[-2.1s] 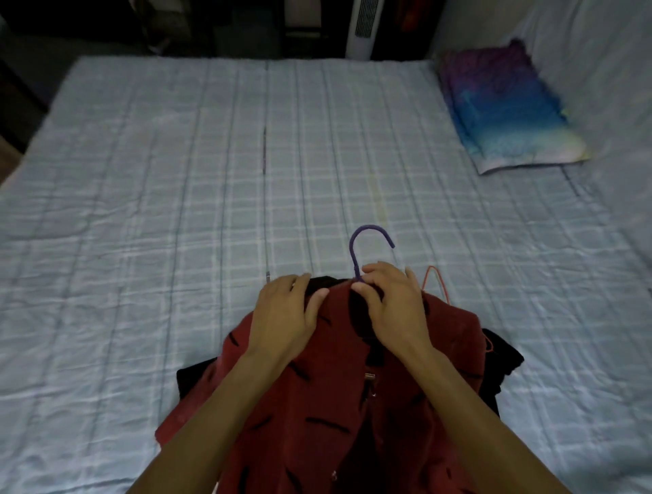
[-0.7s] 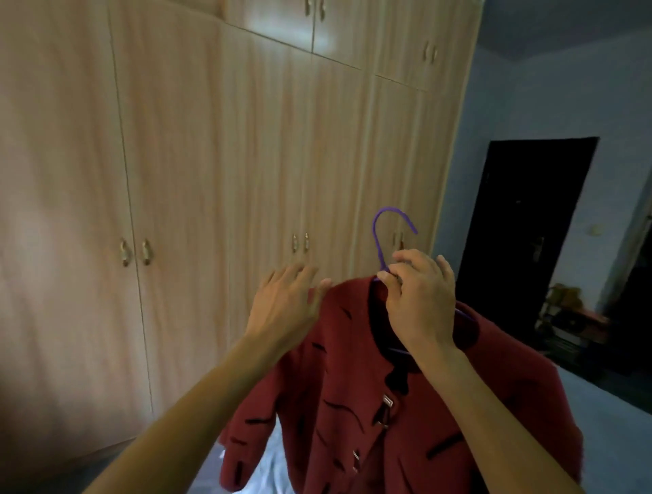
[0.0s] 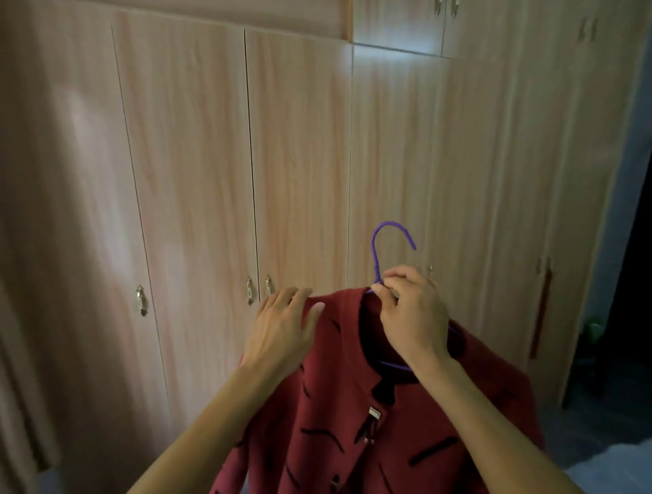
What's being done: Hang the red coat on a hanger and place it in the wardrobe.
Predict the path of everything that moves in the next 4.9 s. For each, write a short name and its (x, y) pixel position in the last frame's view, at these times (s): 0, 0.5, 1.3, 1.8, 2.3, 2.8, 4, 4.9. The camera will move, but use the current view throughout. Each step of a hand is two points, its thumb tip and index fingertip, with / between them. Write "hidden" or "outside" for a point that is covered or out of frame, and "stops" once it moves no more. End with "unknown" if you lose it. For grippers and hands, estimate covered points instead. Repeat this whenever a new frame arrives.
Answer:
red coat with black marks: (372, 407) (330, 318) (292, 306) (275, 308) (275, 309) (284, 330) (217, 351) (285, 277)
purple hanger: (379, 278) (325, 255) (302, 269) (294, 280) (291, 283) (293, 295) (226, 288) (276, 245)
wooden wardrobe door: (199, 244) (199, 244) (199, 244) (221, 228) (219, 235) (217, 256) (176, 217) (176, 217)
wooden wardrobe door: (304, 224) (304, 224) (304, 224) (304, 224) (304, 224) (304, 224) (304, 224) (293, 199)
left hand: (318, 303)/(308, 295) (285, 265)/(277, 261) (252, 288)/(250, 284) (250, 288)/(246, 292) (246, 295)/(244, 294) (231, 316)/(202, 304) (168, 294)/(164, 288) (268, 233)/(260, 234)
right hand: (379, 285)/(383, 286) (324, 258)/(326, 261) (301, 272)/(302, 272) (292, 281)/(295, 284) (289, 284)/(292, 288) (291, 298)/(294, 299) (224, 291)/(225, 292) (277, 248)/(279, 252)

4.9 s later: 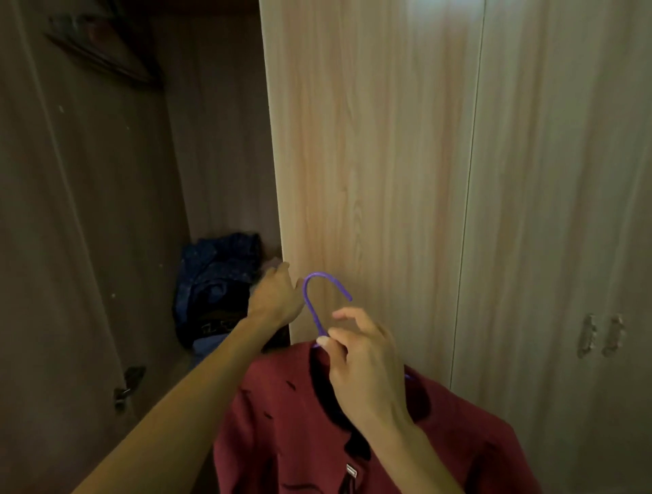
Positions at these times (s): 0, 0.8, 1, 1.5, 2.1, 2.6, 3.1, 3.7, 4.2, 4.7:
red coat with black marks: (346, 438) (349, 380) (349, 390) (377, 439) outside outside (461, 465) (333, 352) (264, 269) (242, 202)
purple hanger: (321, 330) (295, 265) (290, 276) (362, 354) outside outside (545, 325) (263, 155) (199, 100) (219, 46)
wooden wardrobe door: (372, 214) (368, 176) (372, 174) (386, 157) (506, 137) (636, 116) (627, 117) stops
left hand: (302, 278)/(288, 277) (314, 240)/(280, 222) (317, 250)/(280, 223) (348, 291)/(316, 254) (582, 392)/(549, 300) (603, 354)/(593, 324) (436, 327)/(448, 313) (253, 200)/(258, 198) (203, 120)/(199, 127) (205, 68)/(203, 64)
right hand: (323, 338)/(328, 351) (307, 274)/(310, 290) (301, 285)/(305, 302) (365, 351)/(369, 377) outside outside (506, 324)/(496, 323) (285, 174)/(289, 174) (220, 131)/(235, 121) (246, 91)/(248, 85)

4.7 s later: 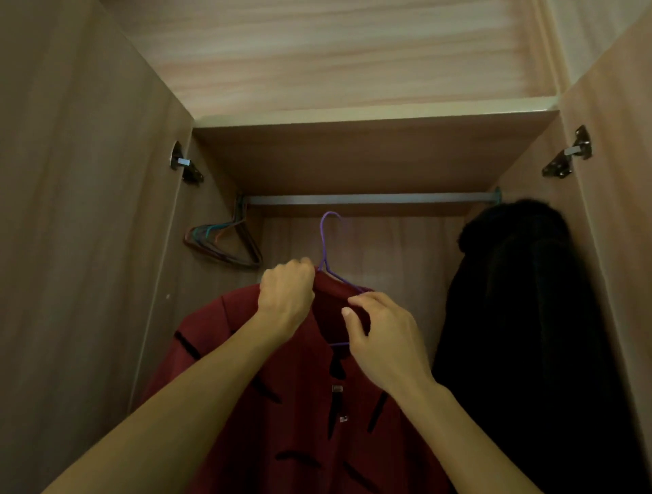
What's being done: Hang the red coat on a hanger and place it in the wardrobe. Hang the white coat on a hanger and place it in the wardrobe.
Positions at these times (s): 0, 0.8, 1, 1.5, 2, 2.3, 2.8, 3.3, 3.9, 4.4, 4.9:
red coat with black marks: (311, 402) (295, 297) (295, 281) (296, 269) (288, 287) (286, 300) (285, 341) (285, 341) hidden hidden hidden
purple hanger: (325, 265) (324, 229) (320, 219) (315, 209) (309, 228) (305, 235) (308, 238) hidden hidden hidden hidden
left hand: (305, 275)/(303, 271) (310, 226)/(311, 225) (307, 215)/(310, 213) (304, 212)/(305, 211) (304, 230)/(301, 226) (311, 241)/(306, 232) (272, 284)/(263, 272) (159, 426)/(129, 409) unknown
right hand: (346, 307)/(347, 296) (328, 252)/(327, 247) (321, 240)/(320, 238) (320, 229)/(320, 222) (312, 241)/(311, 237) (316, 245)/(316, 241) (295, 280)/(292, 271) (200, 377)/(196, 361) unknown

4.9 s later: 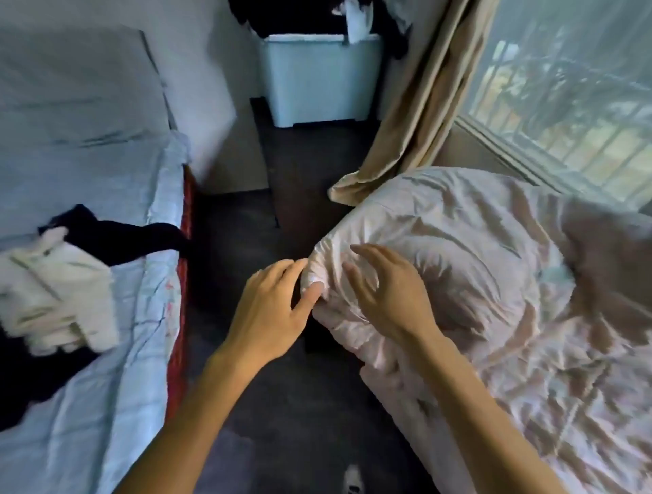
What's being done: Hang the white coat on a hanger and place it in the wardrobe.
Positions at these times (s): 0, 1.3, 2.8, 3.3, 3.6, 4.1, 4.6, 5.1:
white fluffy coat: (56, 295) (56, 295) (56, 295) (56, 295) (64, 286) (59, 286) (35, 252) (21, 231)
red wire hanger: hidden (28, 239) (28, 239) (28, 239) (26, 239) (15, 229) outside outside
left hand: (318, 284)/(305, 261) (43, 193)/(37, 204) (3, 198)/outside (22, 233)/(15, 238) (15, 237)/(12, 244) (5, 241)/outside outside outside
right hand: (348, 263)/(351, 248) (58, 186)/(65, 187) (22, 197)/(30, 203) (41, 224)/(52, 226) (32, 228)/(48, 235) (22, 219)/(24, 225) outside outside

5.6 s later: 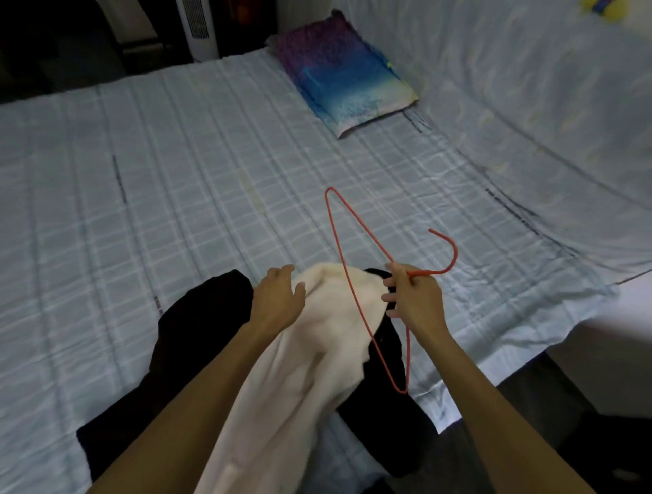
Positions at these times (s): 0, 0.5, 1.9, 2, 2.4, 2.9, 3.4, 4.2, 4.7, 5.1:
white fluffy coat: (301, 367) (293, 367) (299, 362) (296, 361) (284, 367) (295, 384) (285, 405) (264, 348) (231, 353) (199, 355)
red wire hanger: (379, 280) (365, 311) (348, 302) (346, 299) (330, 275) (299, 247) (296, 279) (148, 235) (191, 169) (118, 176)
left hand: (302, 281)/(291, 265) (313, 275)/(305, 267) (304, 270)/(311, 234) (313, 284)/(316, 249) (326, 274)/(299, 228) (290, 257)/(247, 245) (317, 314)/(241, 315) outside (67, 247)/(40, 201) outside
right hand: (395, 261)/(384, 271) (368, 288)/(362, 292) (347, 275)/(343, 293) (347, 274)/(341, 285) (331, 259)/(332, 260) (400, 291)/(386, 287) (339, 338)/(353, 301) (354, 82)/(337, 65) (307, 91)/(293, 63) (217, 133)/(196, 121)

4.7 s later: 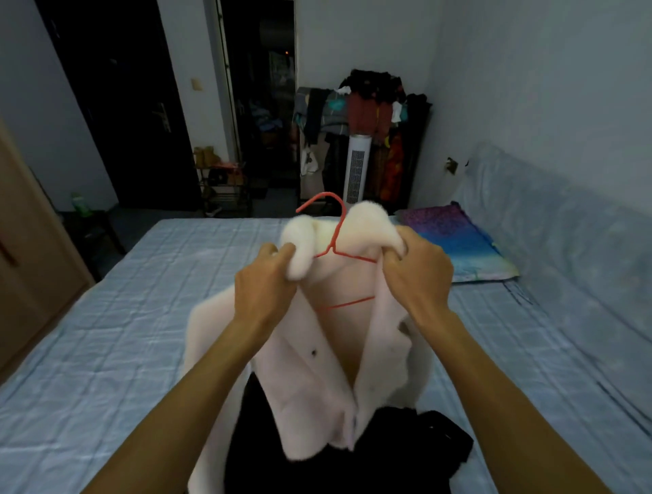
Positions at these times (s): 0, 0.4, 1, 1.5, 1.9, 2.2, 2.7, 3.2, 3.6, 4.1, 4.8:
white fluffy coat: (326, 341) (306, 336) (328, 295) (385, 304) (438, 335) (455, 466) outside (339, 423) (332, 441) (331, 426) (327, 428)
red wire hanger: (334, 265) (304, 260) (328, 214) (366, 208) (384, 215) (371, 239) (356, 315) (341, 350) (331, 357) stops
left hand: (286, 276)/(289, 258) (256, 270)/(256, 260) (252, 242)/(252, 225) (330, 222)/(317, 223) (347, 219)/(333, 215) (332, 259)/(313, 246) (298, 323)/(286, 322) (321, 344)/(307, 346) (318, 391)/(297, 376) (312, 395)/(311, 399) (320, 393)/(322, 401)
right hand: (393, 244)/(391, 234) (354, 252)/(346, 246) (391, 217)/(411, 234) (442, 211)/(465, 231) (471, 224)/(483, 244) (478, 257)/(489, 278) (434, 341)/(461, 359) (373, 352)/(385, 363) (353, 388)/(359, 379) (336, 403)/(340, 411) (337, 402)/(342, 398)

